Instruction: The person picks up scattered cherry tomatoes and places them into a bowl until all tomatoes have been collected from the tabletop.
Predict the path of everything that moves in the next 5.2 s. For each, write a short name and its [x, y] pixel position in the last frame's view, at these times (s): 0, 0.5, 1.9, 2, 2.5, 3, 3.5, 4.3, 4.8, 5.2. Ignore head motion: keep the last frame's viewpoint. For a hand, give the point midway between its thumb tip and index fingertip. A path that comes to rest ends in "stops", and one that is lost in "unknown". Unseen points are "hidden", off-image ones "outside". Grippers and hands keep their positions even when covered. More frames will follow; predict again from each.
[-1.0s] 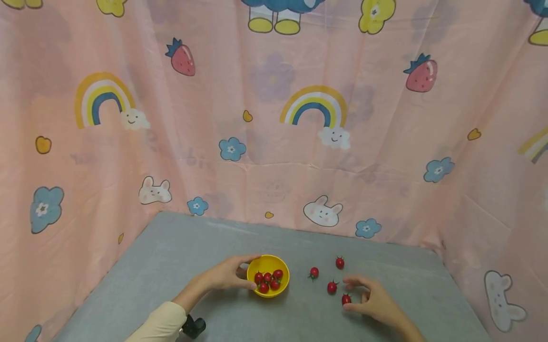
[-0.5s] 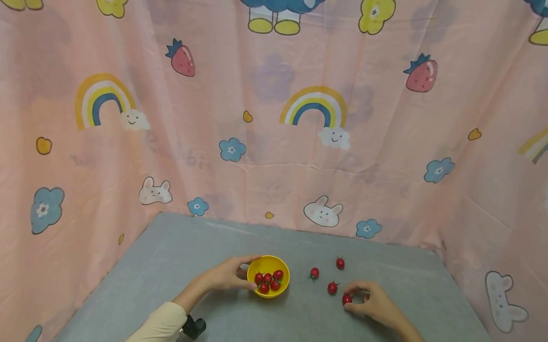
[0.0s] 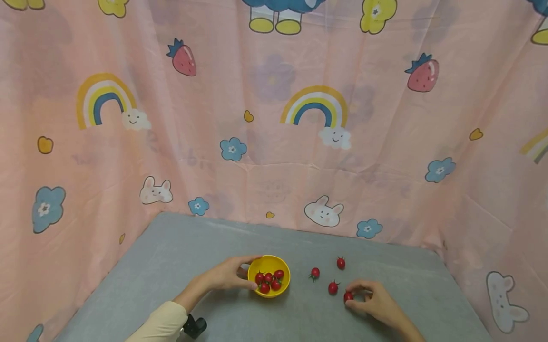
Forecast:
red cherry tomato: [348, 296] [343, 287] [306, 268] [303, 267] [288, 271] [283, 276] hidden hidden hidden hidden
right hand: [352, 294] [347, 285] [311, 266] [308, 265] [294, 269] [288, 273] [296, 272] [341, 273] [338, 283] [336, 289]

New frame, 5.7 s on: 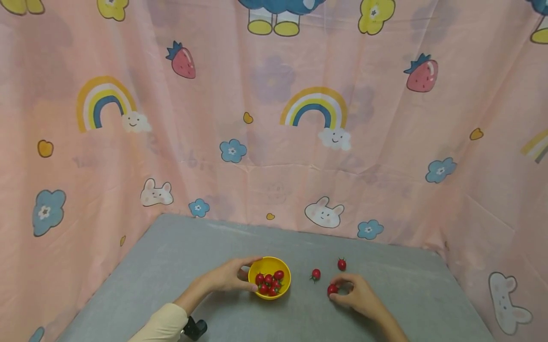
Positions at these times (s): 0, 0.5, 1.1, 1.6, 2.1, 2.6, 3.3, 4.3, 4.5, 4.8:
red cherry tomato: [332, 290] [332, 286] [331, 280] [320, 271] [309, 267] [297, 264] [286, 271] [282, 282] stops
right hand: [336, 290] [337, 286] [336, 279] [326, 271] [314, 266] [303, 263] [293, 269] [330, 269] [340, 268] [348, 264]

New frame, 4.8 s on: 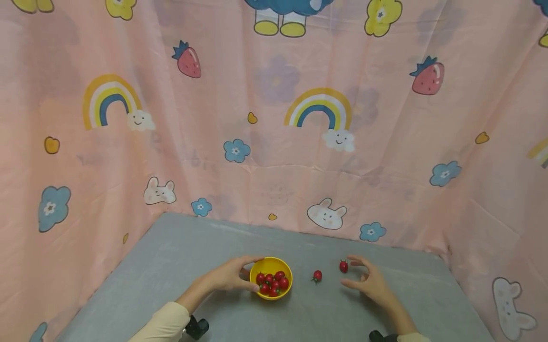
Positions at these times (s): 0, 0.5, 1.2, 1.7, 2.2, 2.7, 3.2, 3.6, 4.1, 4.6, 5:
red cherry tomato: [343, 267] [343, 267] [344, 266] [346, 267] [337, 268] [322, 267] [310, 266] [299, 266] [286, 269] [280, 276] [270, 280]
right hand: [350, 266] [349, 262] [348, 264] [350, 265] [342, 267] [328, 266] [315, 265] [306, 265] [292, 267] [289, 269] [306, 268]

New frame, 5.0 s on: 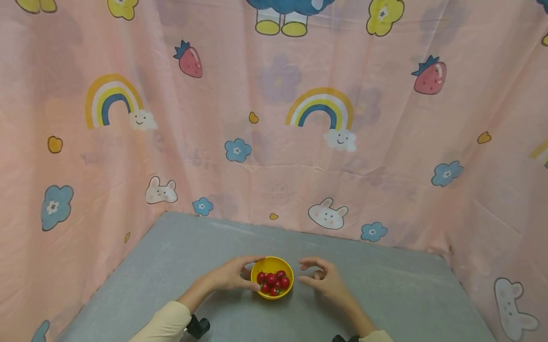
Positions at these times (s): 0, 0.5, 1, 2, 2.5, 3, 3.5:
red cherry tomato: [319, 275] [319, 275] [317, 276] [318, 272] [312, 265] [300, 263] hidden
right hand: [307, 268] [324, 272] [321, 276] [322, 271] [317, 264] [306, 263] unknown

